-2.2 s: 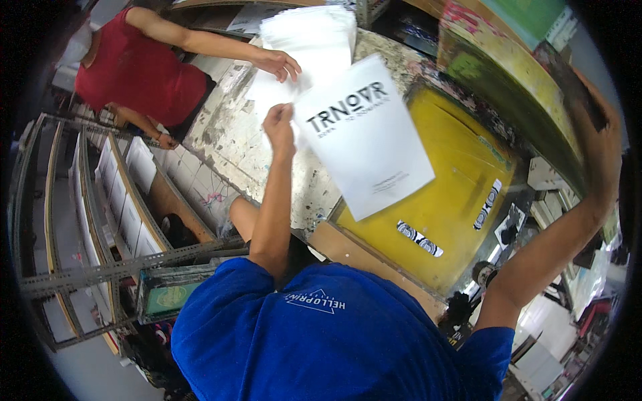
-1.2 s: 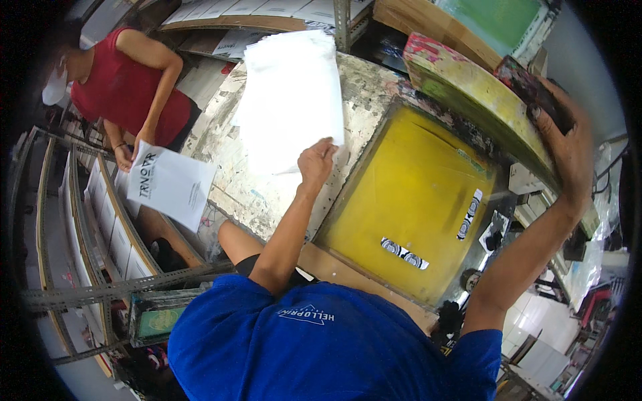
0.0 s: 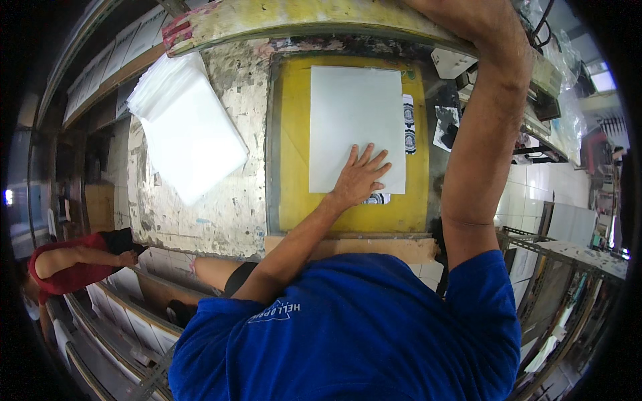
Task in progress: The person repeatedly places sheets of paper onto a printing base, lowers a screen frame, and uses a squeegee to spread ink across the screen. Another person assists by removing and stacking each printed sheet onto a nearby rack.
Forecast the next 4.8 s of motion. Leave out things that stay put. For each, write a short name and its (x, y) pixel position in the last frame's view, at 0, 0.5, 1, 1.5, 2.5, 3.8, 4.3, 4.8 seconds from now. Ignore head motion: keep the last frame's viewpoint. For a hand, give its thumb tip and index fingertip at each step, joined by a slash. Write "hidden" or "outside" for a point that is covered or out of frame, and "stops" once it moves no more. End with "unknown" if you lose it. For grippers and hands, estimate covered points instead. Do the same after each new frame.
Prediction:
paint-stained wooden screen frame: (341, 18) (338, 78) (353, 120) (352, 125) (354, 121) (337, 6) (320, 9) (326, 19)
red ink-stained squeegee: hidden (392, 40) (366, 185) (363, 95) (370, 133) hidden outside outside
white sheet: (357, 129) (357, 144) hidden hidden hidden (360, 128) (266, 139) (164, 209)
left hand: (383, 187)/(389, 164) (330, 169)/(275, 123) (307, 213)/(280, 188) (306, 216)/(281, 193) (300, 213)/(274, 193) (302, 69)/(300, 70) (192, 156)/(191, 156) (211, 157)/(195, 154)
right hand: outside (386, 71)/(377, 19) (354, 188)/(339, 162) (356, 102)/(344, 73) (359, 136)/(340, 119) outside outside outside

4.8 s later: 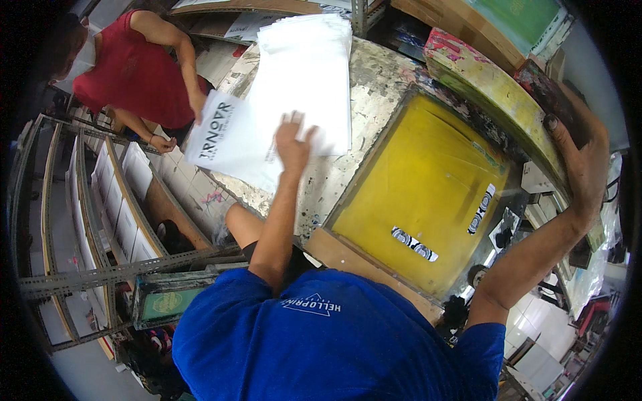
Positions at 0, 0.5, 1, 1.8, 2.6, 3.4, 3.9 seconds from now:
paint-stained wooden screen frame: (502, 105) (496, 97) (514, 110) (509, 139) (447, 176) (439, 178) (443, 181)
red ink-stained squeegee: (547, 95) (548, 100) hidden hidden (431, 224) (479, 120) (471, 161)
white sheet: hidden (350, 121) (438, 170) (447, 192) hidden hidden hidden
left hand: (312, 130)/(300, 117) (371, 163)/(370, 149) (434, 216)/(447, 198) (439, 228)/(452, 203) (359, 229)/(354, 197) stops
right hand: (552, 118)/(556, 85) (551, 123)/(557, 90) (541, 114)/(548, 95) (528, 137)/(541, 102) (420, 227)/(426, 196) (472, 117)/(471, 96) (472, 160)/(481, 134)

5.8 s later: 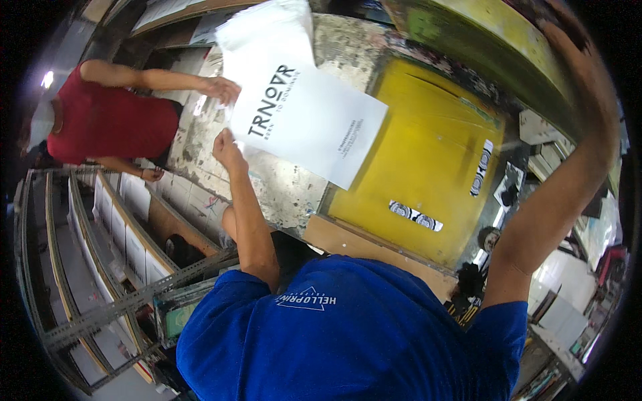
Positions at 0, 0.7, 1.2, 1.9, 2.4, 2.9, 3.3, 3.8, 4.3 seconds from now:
paint-stained wooden screen frame: (492, 50) (482, 40) (499, 50) (510, 67) (497, 68) (447, 141) (435, 143) (430, 147) (428, 144)
red ink-stained squeegee: hidden (524, 7) hidden hidden hidden (448, 187) (426, 198) (457, 98) (459, 89)
white sheet: (306, 120) (190, 174) (190, 174) (190, 174) hidden hidden hidden hidden hidden
white sheet: hidden (269, 95) (360, 127) (442, 152) (441, 155) hidden hidden hidden hidden
left hand: (226, 129)/(230, 129) (313, 115)/(307, 109) (377, 162)/(373, 138) (433, 197)/(447, 173) (433, 198)/(447, 174) (368, 195)/(341, 148) (356, 207)/(345, 177) (356, 212)/(343, 183) (356, 213)/(344, 182)
right hand: (563, 56)/(555, 26) (536, 22)/outside (533, 25)/(540, 3) (550, 33)/(531, 8) (538, 31)/(525, 4) (445, 192)/(447, 156) (416, 201)/(417, 168) (450, 100)/(448, 71) (452, 89)/(444, 68)

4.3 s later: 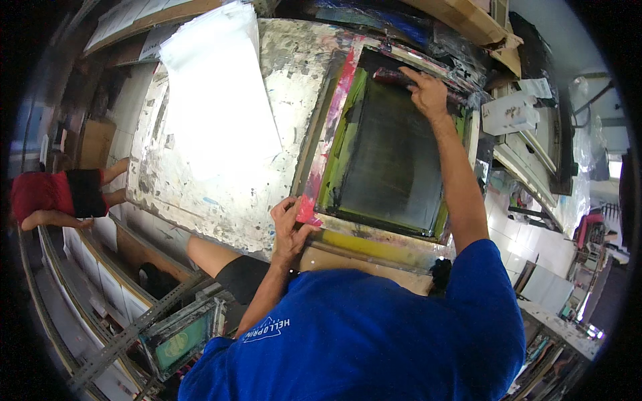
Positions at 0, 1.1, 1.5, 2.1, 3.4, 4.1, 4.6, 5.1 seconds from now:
paint-stained wooden screen frame: (389, 148) (499, 86) (509, 85) (452, 47) (465, 63) (490, 91) (452, 119) (395, 150)
red ink-stained squeegee: (419, 87) (533, 67) (530, 54) (528, 42) (551, 74) hidden hidden (393, 218)
white sheet: hidden (472, 189) (454, 165) (278, 153) (148, 288) (148, 288) hidden hidden
white sheet: hidden hidden hidden hidden (310, 145) (397, 156) (410, 174) (410, 174)
left hand: (321, 227)/(305, 198) (364, 77)/(353, 60) (367, 81)/(363, 80) (197, 148)/(197, 150) (331, 171)/(326, 147) (398, 197)/(408, 172) (392, 187)/(364, 125) (321, 223)/(304, 192)
right hand: (412, 87)/(403, 66) (527, 90)/(528, 19) (536, 81)/(535, 36) (524, 61)/(524, 21) (518, 62)/(521, 30) (526, 66)/(520, 43) (500, 125)/(511, 78) (378, 216)/(377, 188)

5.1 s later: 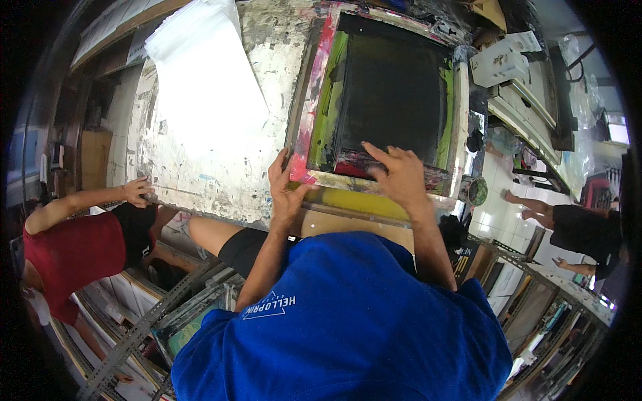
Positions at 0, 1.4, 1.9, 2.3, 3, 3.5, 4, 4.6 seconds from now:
paint-stained wooden screen frame: (383, 103) (386, 102) (403, 84) outside outside outside outside outside
red ink-stained squeegee: (389, 171) (403, 90) (429, 115) outside outside outside outside outside
white sheet: (397, 117) (397, 117) (397, 117) (397, 117) (355, 90) (202, 133) (150, 191) (150, 191)
white sheet: hidden hidden hidden hidden hidden hidden (207, 95) (218, 88)
left hand: (317, 186)/(297, 156) (314, 187)/(295, 162) (292, 123)/(257, 102) (348, 50)/(337, 34) (267, 62)/(267, 62) (154, 181)/(153, 182) (258, 103)/(248, 96) (268, 98)/(267, 97)
right hand: (374, 171)/(368, 141) (394, 92)/(379, 71) (418, 145)/(426, 83) outside outside outside outside outside

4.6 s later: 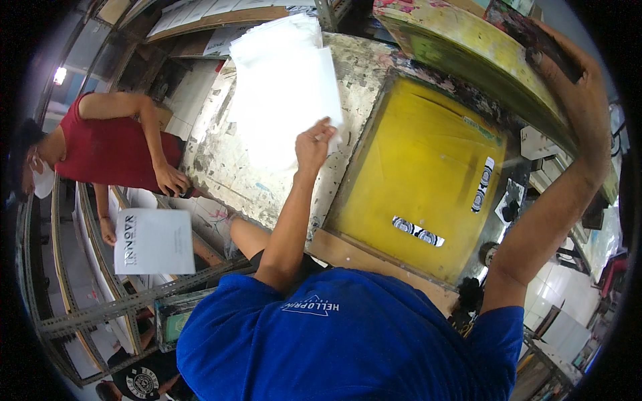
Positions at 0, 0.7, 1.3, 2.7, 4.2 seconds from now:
paint-stained wooden screen frame: (481, 65) (498, 78) (496, 94) (435, 161) (461, 152)
red ink-stained squeegee: (532, 38) hidden hidden (455, 145) (480, 167)
white sheet: (293, 110) (438, 157) (437, 171) hidden (435, 208)
left hand: (336, 132)/(335, 131) (446, 196)/(454, 174) (445, 214)/(455, 191) (361, 226)/(349, 196) (360, 152)/(322, 120)
right hand: (541, 60)/(539, 29) (520, 50)/(526, 34) (519, 62)/(525, 49) (447, 148)/(445, 118) (479, 182)/(477, 128)

